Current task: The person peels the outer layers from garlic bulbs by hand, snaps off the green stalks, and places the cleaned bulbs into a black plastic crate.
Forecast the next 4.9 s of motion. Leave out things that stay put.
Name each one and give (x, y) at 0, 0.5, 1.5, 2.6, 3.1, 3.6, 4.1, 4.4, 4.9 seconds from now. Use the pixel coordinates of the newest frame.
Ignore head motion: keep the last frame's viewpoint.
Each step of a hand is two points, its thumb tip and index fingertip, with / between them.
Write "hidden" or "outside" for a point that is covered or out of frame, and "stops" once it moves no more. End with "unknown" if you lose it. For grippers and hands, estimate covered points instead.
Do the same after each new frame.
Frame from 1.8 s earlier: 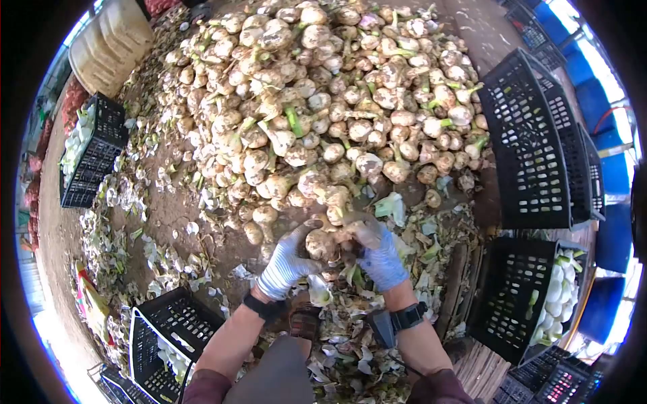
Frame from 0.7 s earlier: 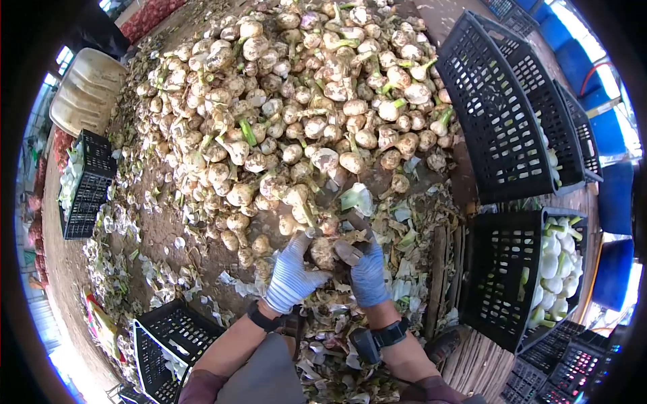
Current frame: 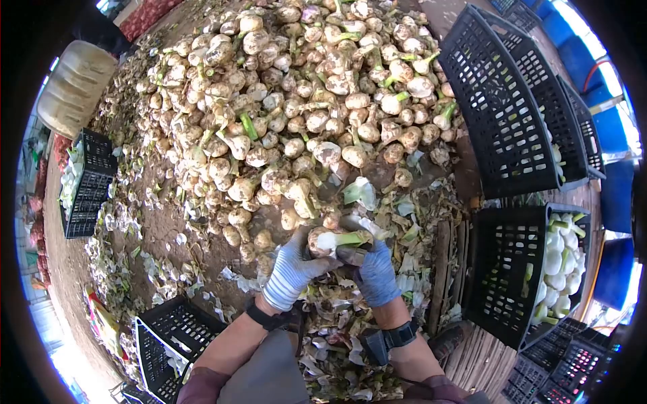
garlic bulb with green stalk: (323, 241) (326, 260) (381, 235) (352, 243) (353, 247) hidden hidden hidden hidden
garlic bulb with green stalk: hidden hidden hidden hidden hidden hidden (326, 219) (330, 245) (344, 238)
left hand: (329, 256)/(323, 229) (310, 244)/(334, 249) (336, 316)/(343, 307) (346, 257)/(332, 252) (341, 256)/(340, 253) (351, 332)/(359, 331) (325, 232)/(315, 204) (338, 262)/(327, 226) (336, 266)/(331, 231)
right hand: (340, 251)/(346, 223) (344, 248)/(341, 228) (401, 238)/(398, 238) (376, 244)/(373, 246) (377, 245)/(374, 249) (398, 176)/(408, 144) (328, 234)/(340, 207) (346, 236)/(360, 216) (355, 245)/(359, 219)

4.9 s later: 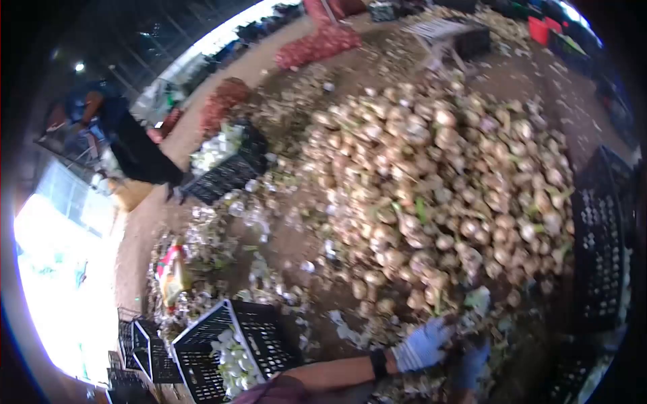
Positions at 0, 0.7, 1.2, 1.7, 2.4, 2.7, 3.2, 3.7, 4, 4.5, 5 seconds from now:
garlic bulb with green stalk: (460, 331) (451, 336) (458, 332) (451, 329) (451, 334) (457, 328) (454, 328) (445, 336) (457, 338) (460, 336) (461, 343)
left hand: (444, 349)/(455, 322) (450, 352)/(454, 321) (440, 352)/(455, 334) (453, 345)/(452, 313) (449, 336)/(454, 315) (452, 346)/(456, 309) (448, 323)/(457, 313) (445, 317)/(457, 329) (452, 328)/(464, 322) (460, 340)/(462, 325) (460, 343)/(461, 334)
right hand: (465, 339)/(475, 320) (467, 332)/(478, 318) (464, 336)/(478, 317) (478, 329)/(473, 320) (468, 336)/(472, 326) (467, 338)/(468, 326) (463, 339)/(468, 329) (479, 341)/(479, 332) (483, 332)/(496, 318) (469, 347)/(474, 338) (481, 333)/(488, 319)

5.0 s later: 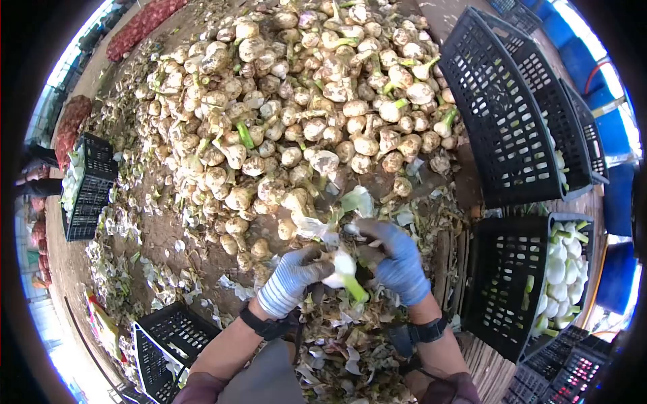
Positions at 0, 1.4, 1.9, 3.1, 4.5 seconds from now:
garlic bulb with green stalk: (340, 269) (372, 247) (562, 272) hidden hidden
left hand: (333, 271)/(338, 256) (330, 298)/(332, 288) (339, 353)/(340, 349) (327, 275)/(316, 240) (307, 249)/(323, 249)
right hand: (362, 248)/(361, 228) (394, 240)/(386, 240) (542, 276)/(544, 271) (345, 254)/(356, 238) (342, 256)/(337, 243)

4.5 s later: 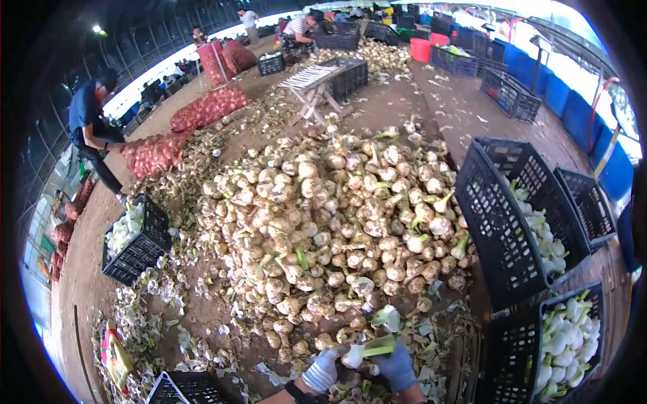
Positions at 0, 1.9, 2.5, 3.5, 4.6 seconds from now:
garlic bulb with green stalk: hidden (365, 346) (360, 354) (344, 350) (357, 357)
left hand: (345, 348)/(357, 349) outside (358, 372)/(354, 345) (347, 360)/(347, 340) (357, 368)/(353, 348)
right hand: (371, 355)/(369, 345) (400, 347)/(401, 331) (378, 361)/(370, 358) (377, 368)/(386, 345) (372, 356)/(372, 346)

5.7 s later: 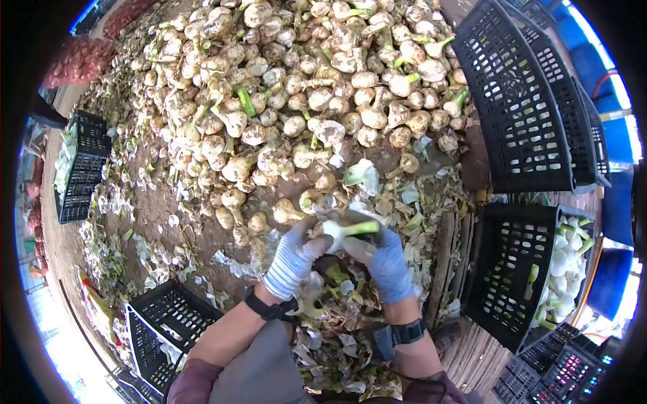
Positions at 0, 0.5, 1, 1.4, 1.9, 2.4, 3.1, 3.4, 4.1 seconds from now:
garlic bulb with green stalk: (330, 235) (344, 227) (341, 231) (356, 224) (596, 222) hidden hidden hidden hidden
garlic bulb with green stalk: hidden hidden hidden hidden hidden (345, 229) (336, 245) (335, 237) (340, 234)
left hand: (324, 232)/(325, 224) (311, 245)/(311, 226) (323, 234)/(322, 241) (304, 243)/(316, 236) (330, 303)/(338, 293) (340, 252)/(336, 208) (332, 267)/(335, 226) (344, 260)/(333, 222) (338, 243)/(335, 220)
right hand: (346, 239)/(350, 216) (365, 226)/(362, 222) (365, 226)/(365, 222) (375, 219)/(364, 214) (435, 168)/(441, 148) (368, 222)/(352, 215) (351, 239)/(359, 210) (362, 237)/(364, 203) (363, 243)/(362, 240)

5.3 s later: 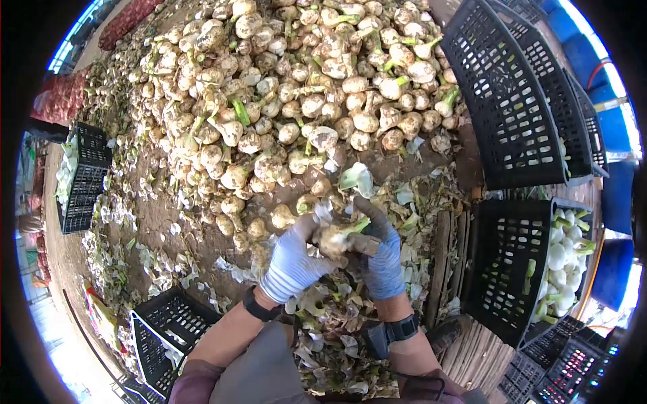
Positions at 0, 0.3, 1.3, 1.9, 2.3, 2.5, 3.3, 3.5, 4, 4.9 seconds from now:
garlic bulb with green stalk: (334, 240) (334, 241) (335, 238) (331, 233) (329, 237) (333, 258) (328, 268) (326, 243) (329, 245) (344, 233)
left hand: (339, 259)/(327, 218) (324, 240)/(334, 224) (335, 251)/(329, 226) (323, 237)/(332, 223) (320, 244)/(325, 223) (321, 265)/(331, 237) (314, 271)/(330, 239) (312, 256)/(321, 221) (313, 257)/(317, 221) (323, 236)/(324, 229)
right hand: (352, 236)/(358, 203) (352, 247)/(359, 207) (353, 244)/(355, 229) (354, 246)/(358, 224) (358, 246)/(355, 230) (373, 224)/(367, 208) (403, 215)/(399, 206) (371, 241)/(373, 222) (354, 244)/(353, 237) (355, 249)/(361, 234)

